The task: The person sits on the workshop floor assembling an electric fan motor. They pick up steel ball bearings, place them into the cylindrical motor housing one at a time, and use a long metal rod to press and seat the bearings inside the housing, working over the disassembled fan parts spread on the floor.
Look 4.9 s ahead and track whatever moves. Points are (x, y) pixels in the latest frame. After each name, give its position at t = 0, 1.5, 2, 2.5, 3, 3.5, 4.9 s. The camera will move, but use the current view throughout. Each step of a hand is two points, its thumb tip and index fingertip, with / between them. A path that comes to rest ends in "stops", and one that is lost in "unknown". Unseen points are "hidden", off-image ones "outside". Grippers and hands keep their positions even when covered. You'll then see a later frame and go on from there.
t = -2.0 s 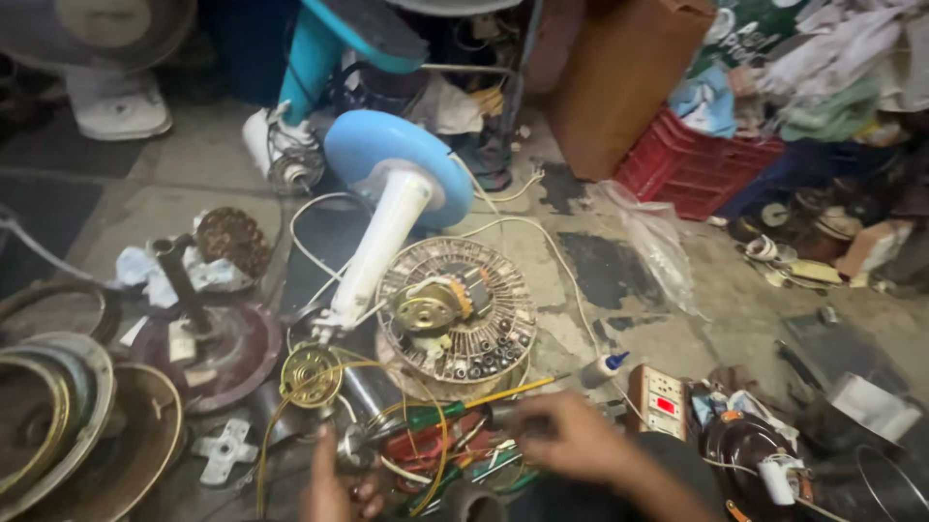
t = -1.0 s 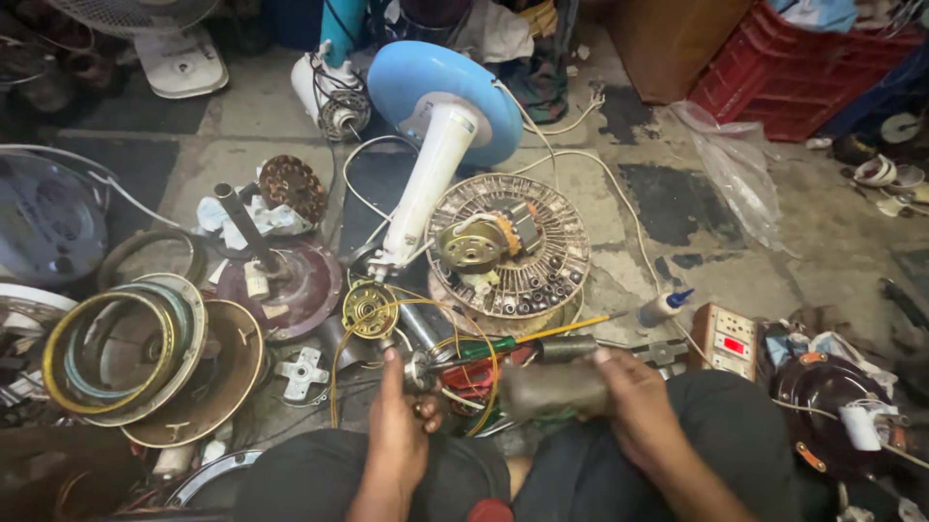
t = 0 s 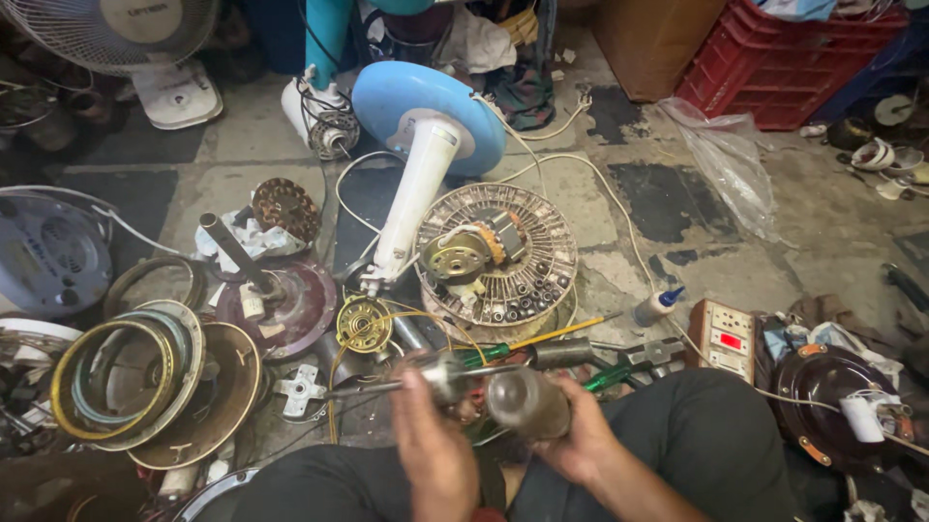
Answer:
translucent brownish plastic jar: (528, 403) (465, 432) (508, 414) (450, 401) (417, 449) (475, 446) (524, 462)
metal fan rotor with long shaft: (443, 380) (402, 394) (430, 367) (344, 361) (334, 408) (398, 400) (469, 415)
handful of round steel bearings: hidden (542, 444) (544, 440) (547, 436) outside outside (654, 471)
left hand: (406, 381)/(424, 358) (373, 393)/(410, 380) (422, 381)/(390, 348) (302, 373)/(307, 342) (300, 412)/(326, 386) (374, 395)/(394, 386) (456, 389)/(516, 371)
right hand: (553, 377)/(529, 374) (544, 408)/(513, 408) (535, 398)/(510, 398) (548, 399)/(513, 392) outside (620, 492)/(571, 483) (651, 425)/(618, 418)

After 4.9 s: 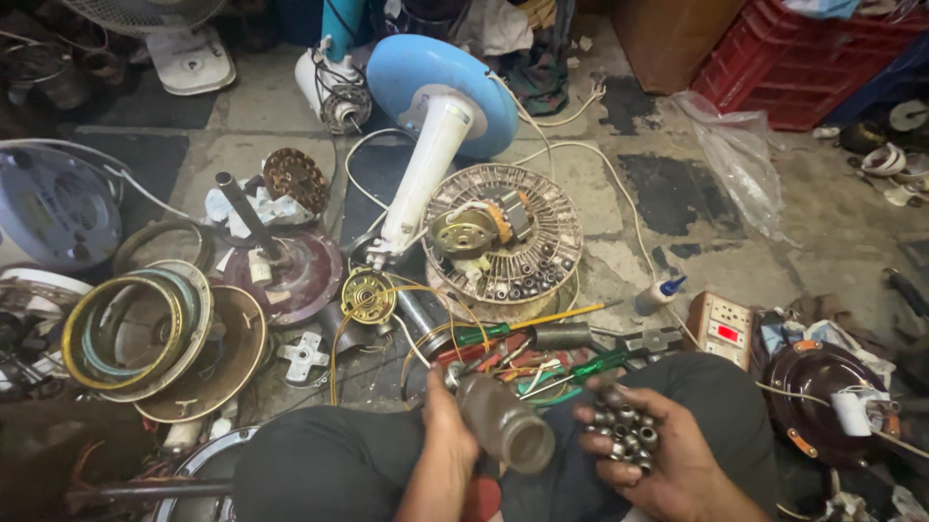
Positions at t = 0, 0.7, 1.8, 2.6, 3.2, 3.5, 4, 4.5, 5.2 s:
translucent brownish plastic jar: (504, 422) (501, 409) (521, 441) (530, 404) (520, 402) (519, 404) (521, 404) (511, 391) (508, 395)
metal fan rotor with long shaft: (454, 376) (451, 375) (469, 385) (473, 380) (464, 379) (463, 381) (465, 379) (447, 370) (424, 349)
handful of round steel bearings: (624, 432) (593, 456) (599, 428) (620, 411) (632, 404) (610, 414) (615, 403) (590, 453) (571, 448)
left hand: (443, 351)/(502, 337) (433, 365)/(493, 344) (448, 372)/(494, 361) (449, 369)/(510, 339) (441, 372)/(491, 353) (444, 372)/(503, 349) (442, 369)/(504, 345) (426, 372)/(473, 353) (398, 340)/(414, 336)
right hand: (625, 390)/(595, 383) (581, 418)/(539, 400) (597, 388)/(576, 393) (614, 374)/(592, 361) (628, 366)/(597, 358) (601, 374)/(577, 366) (609, 363)/(584, 358) (576, 404)/(554, 430) (555, 409)/(548, 434)

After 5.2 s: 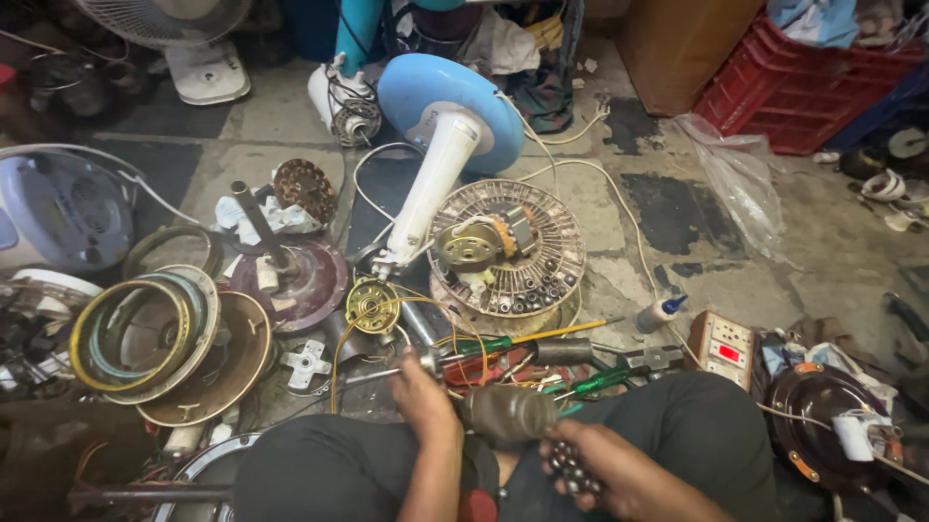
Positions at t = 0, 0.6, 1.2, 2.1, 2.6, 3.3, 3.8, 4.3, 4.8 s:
translucent brownish plastic jar: (509, 413) (477, 421) (488, 423) stops
metal fan rotor with long shaft: (427, 364) (431, 368) (442, 383) (480, 382) (508, 422) (534, 458) (524, 453) (516, 429) (570, 456)
handful of round steel bearings: (572, 468) (546, 458) (599, 425) (582, 441) (584, 432) (589, 408) (571, 403) stops
left hand: (402, 354)/(418, 351) (415, 335)/(433, 351) (419, 356)/(442, 365) (449, 362)/(469, 373) (494, 384)/(503, 388) (572, 459)/(548, 442) (549, 440)/(533, 427) (533, 417)/(519, 406) (584, 451)/(565, 409)
right hand: (556, 428)/(549, 454) (528, 422)/(519, 439) (599, 392)/(554, 373) (578, 407)/(541, 391) (578, 394)/(545, 379) (598, 368)/(576, 351) (586, 371)/(561, 349) (584, 381)/(559, 359) (584, 380)/(550, 356)

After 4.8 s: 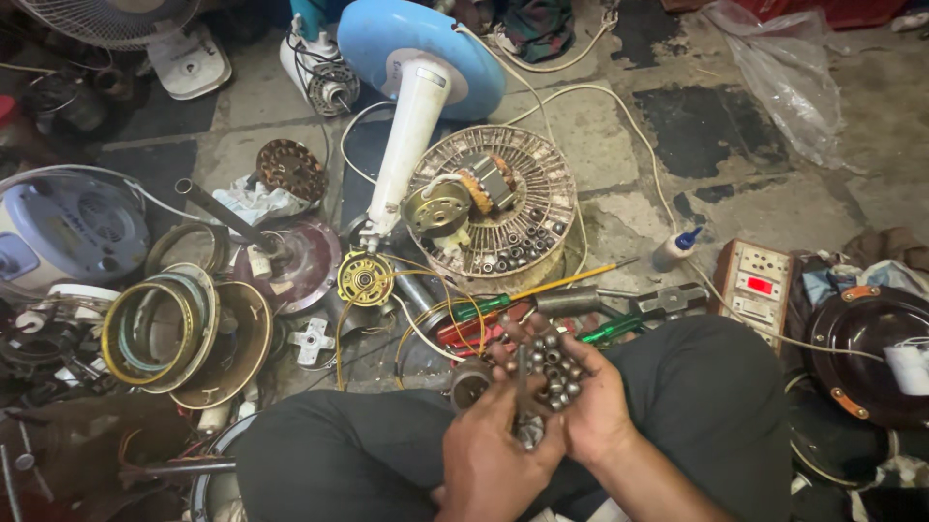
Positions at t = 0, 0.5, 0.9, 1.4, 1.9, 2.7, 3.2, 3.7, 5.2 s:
metal fan rotor with long shaft: (528, 428) (490, 412) (445, 412) hidden hidden (467, 499) (467, 499) (467, 499) hidden
handful of round steel bearings: (550, 370) (549, 370) (566, 357) (567, 355) (564, 354) (565, 356) (560, 354) (562, 349) (554, 349)
single round steel bearing: hidden hidden hidden hidden hidden (421, 426) (408, 407) (333, 432) hidden
left hand: (557, 417)/(535, 374) (517, 398)/(495, 379) (468, 399)/(449, 382) (475, 513)/(472, 481) (500, 457)/(501, 453) (423, 431)/(432, 441) (394, 413)/(423, 401) (333, 437)/(331, 420) (332, 295)/(353, 285)
right hand: (566, 339)/(529, 316) (572, 340)/(535, 320) (590, 326)/(558, 308) (588, 323)/(558, 302) (589, 327)/(558, 303) (584, 325)/(551, 305) (580, 321)/(550, 302) stops

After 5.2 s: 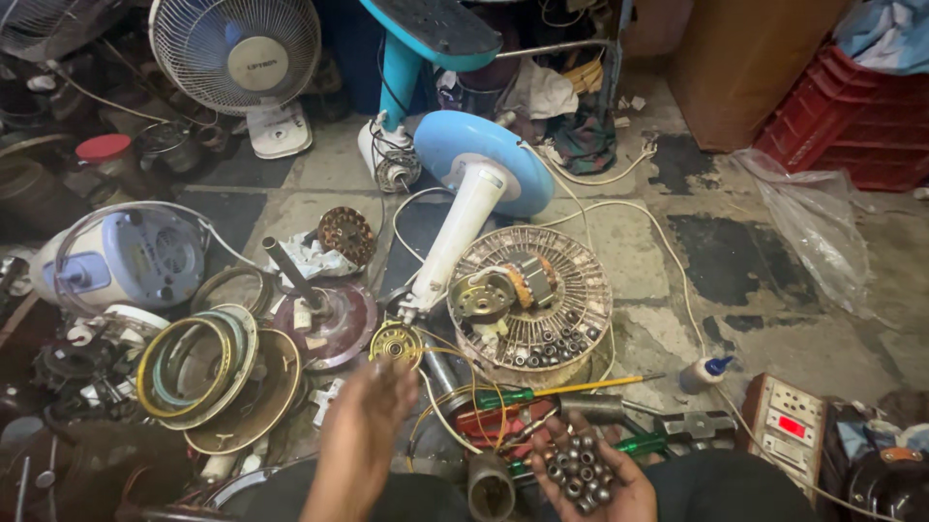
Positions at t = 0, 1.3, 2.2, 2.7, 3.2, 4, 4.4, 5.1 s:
metal fan rotor with long shaft: hidden hidden hidden hidden hidden (401, 515) outside (509, 455)
handful of round steel bearings: (579, 470) (590, 471) (584, 476) (590, 470) (605, 469) (632, 442) (639, 446) (596, 437)
left hand: (370, 373)/(390, 365) (553, 489)/(546, 456) (545, 450)/(550, 450) (542, 468)/(549, 438) outside (426, 513)/(418, 502) (420, 505)/outside (533, 451)/(526, 449)
right hand: (604, 445)/(571, 416) (618, 435)/(578, 402) (616, 438)/(576, 413) (624, 438)/(583, 420) (631, 438)/(604, 424) (659, 410)/(629, 398) (658, 405)/(630, 401) (611, 394)/(579, 406)

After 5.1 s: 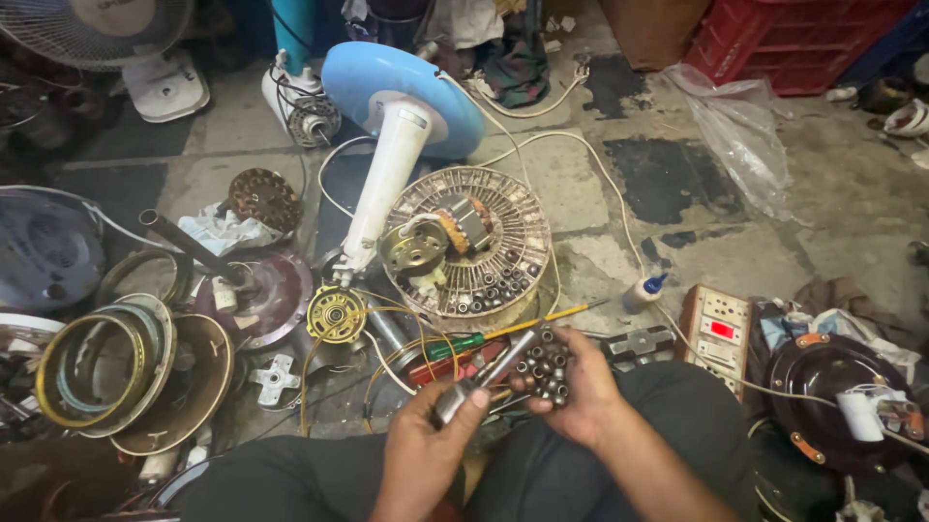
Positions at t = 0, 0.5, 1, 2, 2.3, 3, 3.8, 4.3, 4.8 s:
metal fan rotor with long shaft: (454, 402) (449, 400) (449, 397) (443, 401) (446, 397) (447, 401) (470, 378) (472, 374) (474, 369)
handful of round steel bearings: (544, 368) (543, 376) (534, 395) (534, 396) (532, 393) (527, 404) hidden hidden hidden
left hand: (481, 392)/(477, 391) (485, 407)/(438, 370) (484, 409)/(434, 365) (482, 403)/(437, 373) (481, 398)/(441, 372) (484, 402)/(448, 379) (498, 367)/(475, 343) unknown
right hand: (556, 325)/(526, 342) (545, 328)/(513, 340) (522, 348)/(492, 355) (522, 352)/(500, 354) (527, 347)/(500, 350) (515, 361)/(494, 358) (519, 361)/(499, 365) unknown

